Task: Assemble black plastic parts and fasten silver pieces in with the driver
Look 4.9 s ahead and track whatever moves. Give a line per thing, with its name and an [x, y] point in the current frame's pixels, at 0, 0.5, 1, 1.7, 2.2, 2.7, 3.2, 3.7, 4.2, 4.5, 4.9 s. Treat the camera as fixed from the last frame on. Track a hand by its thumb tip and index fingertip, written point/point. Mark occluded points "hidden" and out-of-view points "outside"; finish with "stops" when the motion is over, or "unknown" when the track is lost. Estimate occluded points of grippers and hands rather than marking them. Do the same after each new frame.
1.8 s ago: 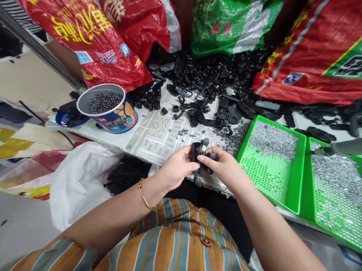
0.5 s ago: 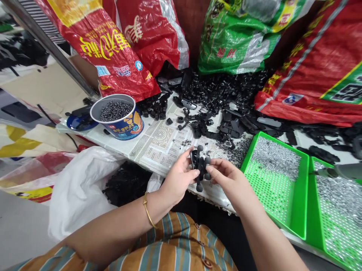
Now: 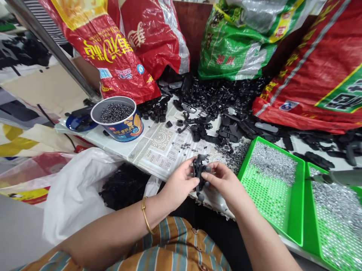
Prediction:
black plastic holder body with knobbed arms: [200, 175] [199, 175] [197, 174] [196, 170] [191, 171] [197, 164] [194, 169] [186, 157] [189, 162] stops
flat black plastic cover plate: hidden hidden hidden hidden [230, 134] [205, 164] [221, 173] [198, 167] [193, 166] stops
left hand: [201, 182]/[199, 158] [200, 178]/[199, 157] [198, 178]/[198, 157] [197, 179]/[197, 158] [194, 172]/[192, 159] [199, 164]/[195, 149] [197, 170]/[194, 152] [193, 163]/[184, 148] [192, 167]/[184, 150] [187, 160]/[182, 153] [188, 161]/[185, 155]
right hand: [201, 173]/[206, 171] [200, 169]/[202, 170] [198, 168]/[199, 167] [196, 171]/[199, 166] [235, 138]/[228, 133] [208, 166]/[206, 160] [218, 164]/[215, 154] [209, 169]/[213, 167] [200, 168]/[202, 172] stops

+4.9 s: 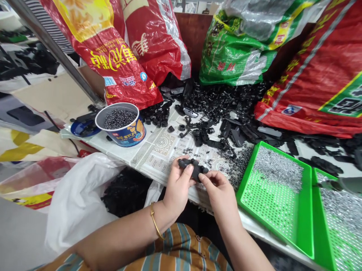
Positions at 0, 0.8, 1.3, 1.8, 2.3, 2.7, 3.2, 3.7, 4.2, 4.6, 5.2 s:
black plastic holder body with knobbed arms: [192, 168] [202, 171] [200, 181] [206, 180] [207, 184] [211, 185] [211, 187] [216, 199] [227, 199] [227, 197] [229, 193]
flat black plastic cover plate: [193, 171] [203, 173] [198, 182] [205, 182] [207, 187] [210, 188] [211, 191] [216, 202] [228, 200] [228, 197] [229, 194]
grey electric screwdriver: [349, 185] [349, 185] [349, 185] [349, 185] [349, 185] [349, 185] [349, 185] [349, 185] [349, 185] outside hidden
left hand: [191, 166]/[188, 159] [196, 171]/[194, 163] [198, 173]/[198, 172] [193, 181]/[194, 170] [197, 187]/[195, 186] [200, 188]/[197, 186] [202, 192]/[197, 192] [213, 208]/[213, 199] [233, 197]/[225, 200] [232, 192]/[226, 196] [233, 190]/[226, 194]
right hand: [202, 173]/[206, 176] [211, 172]/[210, 171] [212, 184]/[207, 170] [214, 191]/[219, 183] [218, 193]/[221, 187] [220, 193]/[220, 186] [222, 194]/[221, 190] [226, 206]/[228, 203] outside outside outside

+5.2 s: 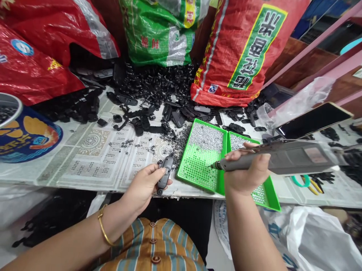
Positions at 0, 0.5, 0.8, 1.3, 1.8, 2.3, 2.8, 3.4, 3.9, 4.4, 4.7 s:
black plastic holder body with knobbed arms: [165, 172] [165, 172] [166, 172] [165, 173] [165, 172] [165, 171] [167, 172] [167, 183] [166, 179] [168, 183] [168, 184]
flat black plastic cover plate: [165, 172] [166, 172] [166, 172] [166, 173] [166, 172] [166, 171] [168, 172] [168, 183] [166, 179] [169, 184] [169, 185]
grey electric screwdriver: [280, 160] [261, 152] [261, 152] [228, 168] [204, 165] [201, 166] hidden [267, 159] [265, 161] hidden [182, 165]
left hand: [167, 169]/[164, 174] [168, 169]/[164, 174] [167, 168]/[165, 174] [169, 169]/[165, 174] [168, 169]/[166, 175] [168, 170]/[166, 175] [169, 170]/[168, 173] [172, 172]/[169, 168] [170, 170]/[169, 170] [171, 174]/[169, 172] [172, 174]/[169, 172]
right hand: [267, 156]/[247, 146] [255, 151]/[239, 144] [254, 150]/[238, 144] [283, 163]/[238, 147] [234, 156]/[207, 146] [211, 166]/[192, 161] [293, 188]/[243, 156] [262, 156]/[240, 146] [270, 158]/[245, 147] [252, 160]/[212, 147] [233, 157]/[203, 148]

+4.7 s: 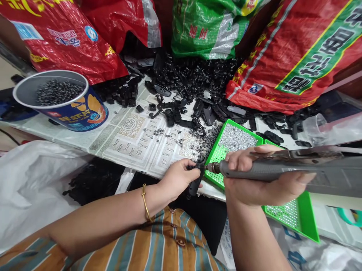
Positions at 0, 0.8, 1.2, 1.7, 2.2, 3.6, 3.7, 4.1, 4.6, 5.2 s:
black plastic holder body with knobbed arms: [196, 179] [195, 169] [211, 168] [215, 155] [201, 157] [194, 159] [193, 159] [193, 159] [193, 159] [194, 155]
flat black plastic cover plate: [196, 180] [196, 170] [212, 169] [216, 156] [201, 157] [194, 160] [194, 160] [194, 160] [193, 159] [194, 155]
grey electric screwdriver: [294, 169] [293, 182] [276, 144] [329, 167] [327, 179] [282, 156] [280, 157] [276, 157] [273, 168] [336, 188]
left hand: [201, 171]/[198, 168] [200, 166]/[197, 164] [217, 161]/[211, 142] [206, 167]/[203, 169] [195, 163]/[188, 165] [191, 164]/[189, 166] [191, 164]/[189, 166] [191, 164]/[189, 166] [190, 164]/[188, 165] [190, 161]/[187, 165]
right hand: [318, 171]/[261, 152] [327, 181]/[273, 157] [229, 149]/[232, 155] [302, 157]/[289, 154] [328, 175]/[296, 159] [305, 159]/[250, 143] [298, 158]/[247, 143] [284, 157]/[241, 144] [261, 171]/[225, 160] outside/[342, 166]

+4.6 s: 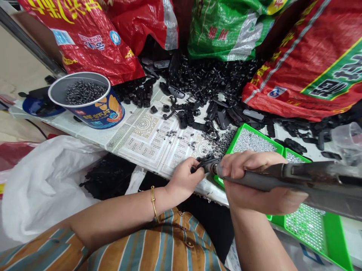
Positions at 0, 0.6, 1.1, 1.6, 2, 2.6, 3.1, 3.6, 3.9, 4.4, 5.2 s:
black plastic holder body with knobbed arms: [206, 163] [207, 159] [223, 168] [218, 174] [151, 156] [149, 142] [162, 149] [177, 155] [190, 164] [212, 181] [220, 189]
flat black plastic cover plate: [206, 164] [208, 160] [223, 169] [218, 176] [153, 156] [150, 142] [163, 149] [177, 155] [191, 165] [212, 181] [220, 190]
grey electric screwdriver: [297, 181] outside hidden hidden hidden hidden hidden outside outside outside outside
small round black plastic socket: hidden hidden hidden hidden [165, 108] [157, 142] [171, 150] [183, 155] [194, 163] [215, 179] [224, 187]
left hand: [202, 169]/[200, 170] [203, 166]/[199, 169] [211, 177]/[209, 175] [203, 187]/[201, 179] [149, 147]/[159, 151] [146, 138]/[152, 139] [160, 147]/[166, 143] [180, 153]/[185, 152] [195, 162]/[194, 164] [218, 178]/[217, 179] [226, 186]/[225, 185]

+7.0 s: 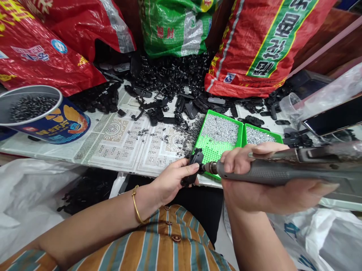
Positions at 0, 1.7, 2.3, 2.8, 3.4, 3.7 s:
grey electric screwdriver: hidden hidden [346, 154] [222, 116] stops
black plastic holder frame: hidden hidden [182, 107] [177, 158] [136, 154] [128, 159]
left hand: [199, 165]/[196, 169] [152, 127]/[163, 125] [183, 114]/[184, 108] [180, 166]/[182, 157] [128, 149]/[129, 144] [124, 148]/[126, 151]

